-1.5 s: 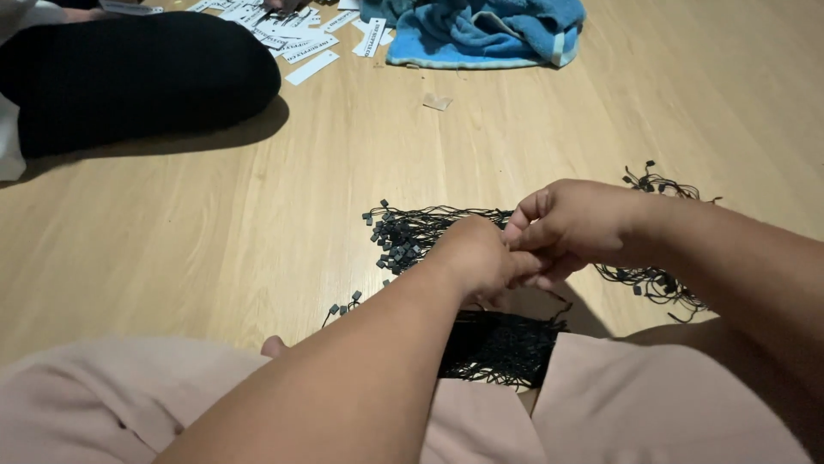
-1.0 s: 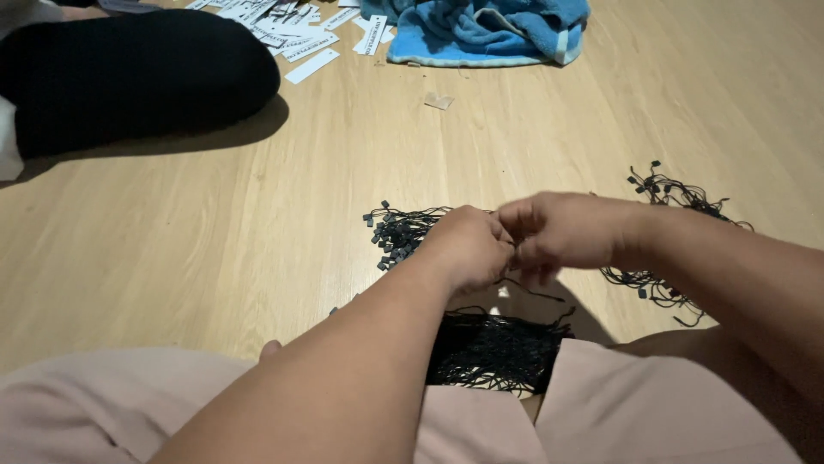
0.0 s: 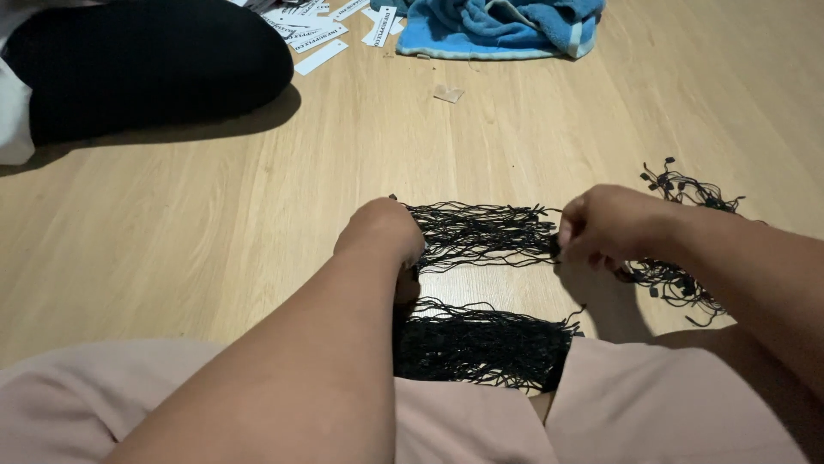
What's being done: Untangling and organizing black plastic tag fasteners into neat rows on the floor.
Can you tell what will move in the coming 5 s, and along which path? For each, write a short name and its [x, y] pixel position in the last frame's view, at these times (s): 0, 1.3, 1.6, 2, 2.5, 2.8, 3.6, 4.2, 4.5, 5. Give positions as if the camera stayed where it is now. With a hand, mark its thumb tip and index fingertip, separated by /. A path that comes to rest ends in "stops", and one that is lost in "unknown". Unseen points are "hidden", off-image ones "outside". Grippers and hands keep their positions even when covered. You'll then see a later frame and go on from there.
black string tag fastener: hidden hidden [625, 213] [585, 167] [504, 220] [534, 195] [483, 259] [484, 259] hidden hidden
left hand: [396, 246]/[400, 244] [442, 253]/[430, 259] [453, 248]/[447, 256] [475, 243]/[472, 248] [532, 243]/[523, 240] [497, 239]/[498, 245] [388, 240]/[394, 241] [378, 234]/[387, 244] [401, 231]/[401, 234] [443, 227]/[439, 225]
right hand: [568, 258]/[568, 257] [641, 245]/[657, 260] [637, 195]/[630, 199] [618, 153]/[605, 145] [523, 217]/[512, 210] [557, 173]/[549, 160] [560, 267]/[562, 263] [572, 252]/[582, 250] [633, 250]/[652, 261] [617, 268]/[637, 259]

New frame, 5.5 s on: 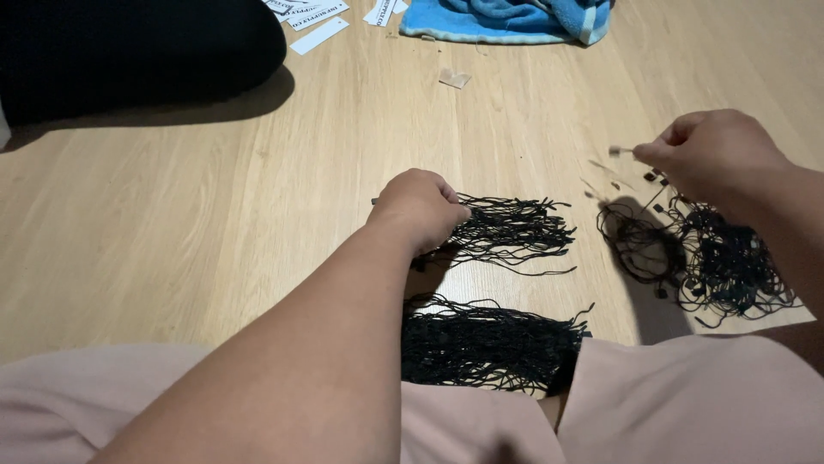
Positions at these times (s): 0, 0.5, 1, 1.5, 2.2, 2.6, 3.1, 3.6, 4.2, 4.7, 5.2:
black string tag fastener: [630, 152] [649, 126] [522, 187] [515, 194] [514, 188] [519, 186] [515, 179] [519, 184] [501, 191] [505, 197] [498, 250]
left hand: [460, 217]/[454, 223] [467, 226]/[460, 234] [531, 206]/[527, 195] [515, 192]/[510, 203] [502, 191]/[514, 181] [510, 188]/[515, 199] [487, 173]/[498, 184] [502, 184]/[509, 197] [457, 182]/[465, 204] [424, 197]/[420, 209] [409, 241]/[404, 246]
right hand: [645, 151]/[664, 175] [662, 126]/[651, 129] [537, 189]/[528, 200] [527, 195]/[521, 200] [531, 186]/[521, 190] [535, 185]/[529, 196] [538, 178]/[535, 191] [538, 189]/[535, 201] [548, 195]/[546, 211] [590, 203]/[591, 218] [581, 256]/[586, 267]

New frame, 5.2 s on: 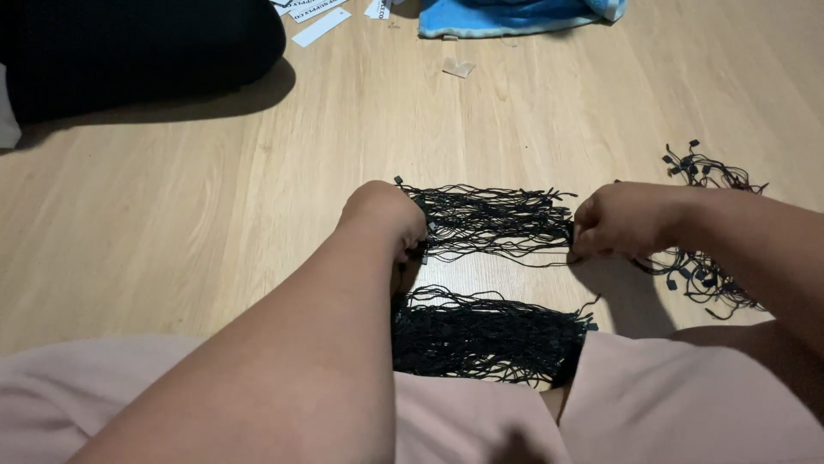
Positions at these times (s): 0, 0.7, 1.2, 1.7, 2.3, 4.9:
black string tag fastener: hidden [599, 193] [526, 197] [505, 196] [500, 243] hidden
left hand: [411, 237]/[405, 243] [405, 242]/[406, 241] [514, 214]/[507, 181] [439, 204]/[438, 213] [428, 247]/[408, 241] [447, 251]/[441, 259]
right hand: [584, 250]/[589, 261] [598, 253]/[590, 260] [534, 189]/[535, 200] [573, 198]/[576, 214] [575, 241]/[578, 249] unknown

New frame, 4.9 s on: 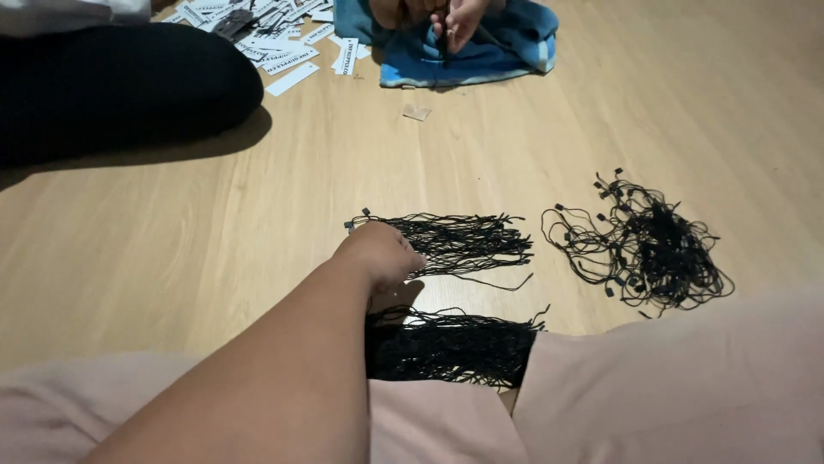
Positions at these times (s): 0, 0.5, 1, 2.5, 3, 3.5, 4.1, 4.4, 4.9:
black string tag fastener: hidden hidden hidden [555, 219] [567, 209] [459, 223] [464, 247] [482, 256] [469, 263]
left hand: [416, 270]/[411, 277] [421, 267]/[416, 277] [423, 272]/[414, 284] [433, 265]/[427, 274] [435, 271]/[426, 279] [474, 242]/[468, 242] [466, 258]/[461, 261] [452, 261]/[456, 263] [457, 266]/[459, 276]

